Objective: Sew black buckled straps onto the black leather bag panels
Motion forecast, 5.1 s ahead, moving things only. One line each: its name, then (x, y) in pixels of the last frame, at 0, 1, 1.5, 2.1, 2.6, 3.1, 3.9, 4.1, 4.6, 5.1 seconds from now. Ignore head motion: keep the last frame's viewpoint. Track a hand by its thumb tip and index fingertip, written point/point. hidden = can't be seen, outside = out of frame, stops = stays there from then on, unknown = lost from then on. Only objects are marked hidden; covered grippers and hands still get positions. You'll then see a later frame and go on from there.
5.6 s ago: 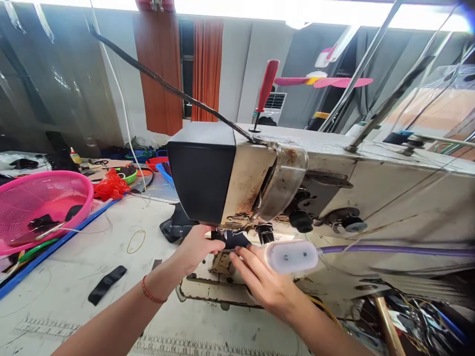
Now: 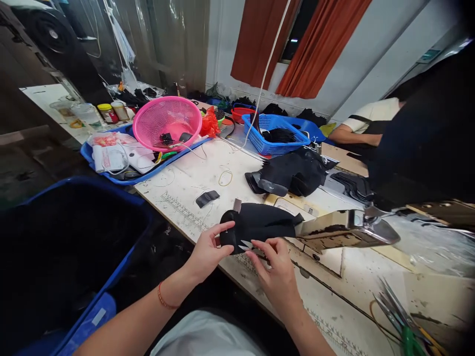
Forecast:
black leather panel with strap: (260, 224) (257, 229) (259, 230) (262, 231) (263, 232) (263, 233) (265, 235) stops
small metal thread snips: (252, 248) (253, 257) (254, 256) (255, 259) (255, 259) (254, 259) (255, 260) (259, 259) (255, 264) (258, 261)
left hand: (237, 250)/(236, 223) (234, 253)/(234, 225) (235, 253)/(233, 225) (237, 253)/(235, 225) (239, 253)/(236, 225) (240, 253)/(237, 226) (242, 257)/(241, 230) (241, 259)/(242, 231) (239, 258)/(241, 231) (238, 267)/(236, 226)
right hand: (250, 251)/(251, 243) (250, 255)/(248, 253) (254, 258)/(252, 251) (253, 259)/(251, 255) (256, 259)/(254, 254) (254, 259)/(252, 252) (252, 262)/(250, 258) (257, 258)/(254, 257) (255, 265)/(253, 258) (257, 261)/(254, 259)

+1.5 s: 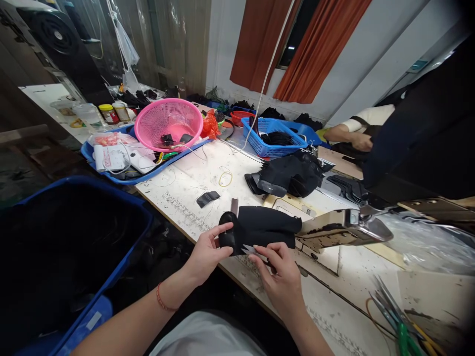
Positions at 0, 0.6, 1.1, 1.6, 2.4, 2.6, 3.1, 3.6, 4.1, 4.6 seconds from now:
black leather panel with strap: (260, 228) (263, 230) (264, 230) (264, 231) (266, 234) (265, 234) (265, 234) (265, 236) (264, 246) (259, 254)
small metal thread snips: (255, 253) (256, 256) (257, 256) (255, 256) (257, 257) (260, 256) (257, 261) (260, 258) (259, 238) (315, 265)
left hand: (237, 250)/(234, 224) (239, 251)/(236, 224) (241, 250)/(237, 224) (242, 250)/(239, 225) (243, 255)/(242, 229) (243, 257)/(243, 230) (240, 256)/(242, 229) (240, 264)/(237, 226) (233, 271)/(245, 236) (227, 243)/(229, 229)
right hand: (255, 256)/(253, 249) (254, 257)/(252, 253) (257, 257)/(255, 252) (255, 257)/(253, 250) (253, 260)/(251, 256) (258, 256)/(255, 255) (256, 263)/(254, 256) (258, 259)/(255, 257) (258, 234)/(253, 239) (308, 265)/(310, 259)

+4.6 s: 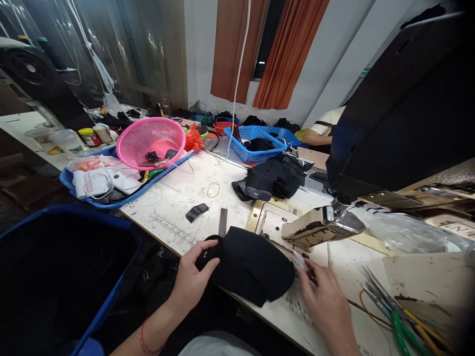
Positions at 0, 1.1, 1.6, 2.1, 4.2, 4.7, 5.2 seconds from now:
black leather panel with strap: (249, 264) outside outside (211, 321) hidden hidden hidden
small metal thread snips: (304, 266) (326, 290) (326, 290) (326, 290) (326, 290) hidden hidden
stack of black leather panels: (271, 178) (271, 178) (271, 178) (271, 178) (236, 179) (236, 178) (240, 185)
left hand: (216, 257)/(218, 242) outside outside (194, 313)/(190, 308) (242, 186)/(241, 191) unknown
right hand: (298, 267)/(301, 260) outside outside (224, 342)/(226, 316) (244, 175)/(251, 183) (242, 162)/(246, 158) (245, 175)/(248, 171)

